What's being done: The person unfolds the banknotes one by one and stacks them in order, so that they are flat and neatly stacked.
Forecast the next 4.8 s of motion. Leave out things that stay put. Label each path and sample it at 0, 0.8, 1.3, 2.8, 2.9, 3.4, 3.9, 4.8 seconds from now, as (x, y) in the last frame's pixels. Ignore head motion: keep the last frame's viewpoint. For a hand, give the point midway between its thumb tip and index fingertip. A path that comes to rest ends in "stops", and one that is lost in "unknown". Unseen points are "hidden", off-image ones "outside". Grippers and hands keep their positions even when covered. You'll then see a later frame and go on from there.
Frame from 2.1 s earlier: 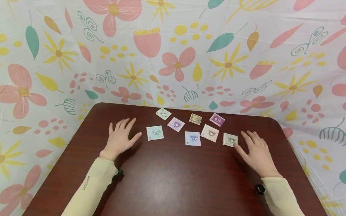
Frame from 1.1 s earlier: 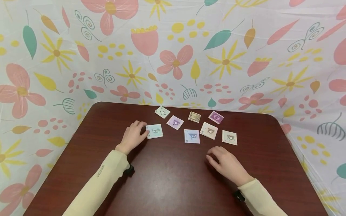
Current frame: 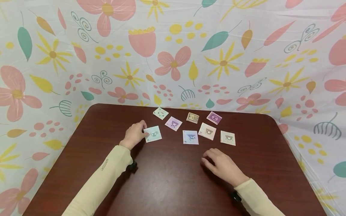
green 50 toy banknote: (153, 134) (157, 139) (172, 142) (184, 153) (185, 155) (185, 154) (184, 154) (183, 162)
left hand: (152, 131) (154, 138) (168, 143) (181, 151) (182, 154) (182, 158) (181, 159) (177, 151)
right hand: (208, 160) (207, 159) (196, 157) (200, 153) (201, 151) (200, 148) (199, 149) (199, 155)

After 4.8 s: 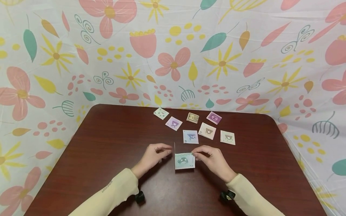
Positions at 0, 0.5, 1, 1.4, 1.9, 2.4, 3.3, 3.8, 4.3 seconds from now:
left hand: (178, 150) (179, 150) (173, 153) (172, 152) (174, 158) stops
right hand: (199, 154) (201, 155) (207, 152) (208, 153) (205, 157) (205, 159) (212, 146) (218, 131) (219, 131)

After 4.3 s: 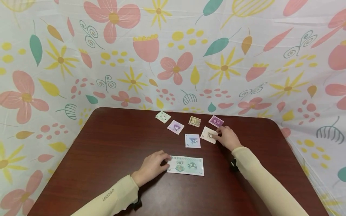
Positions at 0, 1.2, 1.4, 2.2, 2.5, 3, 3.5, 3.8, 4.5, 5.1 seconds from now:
peach 20 toy banknote: (209, 135) (211, 136) (213, 137) (202, 147) (196, 151) (191, 155) (190, 155) (189, 154) stops
left hand: (175, 162) (176, 163) (176, 163) (176, 163) (180, 159) (187, 155) (187, 155) (186, 154) (185, 150) (184, 150)
right hand: (221, 135) (225, 133) (227, 134) (216, 145) (210, 150) (204, 153) (203, 154) (203, 151) (200, 151) (201, 149)

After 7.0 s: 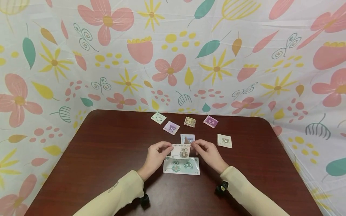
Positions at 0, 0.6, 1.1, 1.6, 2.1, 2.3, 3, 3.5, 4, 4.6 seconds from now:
peach 20 toy banknote: (181, 151) (181, 155) (182, 150) (182, 160) (182, 164) stops
left hand: (179, 148) (179, 150) (171, 148) (173, 156) (173, 160) (173, 160) (172, 162) stops
right hand: (197, 146) (196, 146) (204, 148) (203, 158) (202, 164) (202, 163) (201, 165) (200, 163) (199, 142) (198, 138)

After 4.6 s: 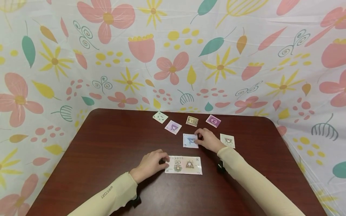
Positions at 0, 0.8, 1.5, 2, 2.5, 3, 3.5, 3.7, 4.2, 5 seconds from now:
blue 10 toy banknote: (190, 141) (191, 142) (193, 144) (191, 143) (184, 146) (183, 147) (186, 154) stops
left hand: (174, 164) (174, 164) (174, 164) (176, 159) (182, 155) (181, 155) (184, 161) (183, 160) (182, 157) (180, 151)
right hand: (201, 138) (204, 139) (207, 144) (206, 146) (198, 150) (197, 150) (193, 146) (192, 147) (195, 147) (199, 147)

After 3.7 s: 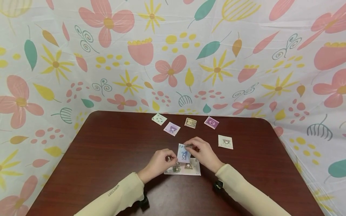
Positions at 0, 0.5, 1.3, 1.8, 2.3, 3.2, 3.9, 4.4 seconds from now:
blue 10 toy banknote: (184, 154) (185, 154) (185, 153) (184, 152) (188, 152) (184, 155) (182, 166) (182, 165)
left hand: (182, 160) (181, 157) (179, 152) (177, 149) (180, 150) (172, 153) (173, 164) (173, 163)
right hand: (191, 147) (193, 148) (198, 147) (201, 145) (204, 145) (205, 150) (201, 163) (201, 162)

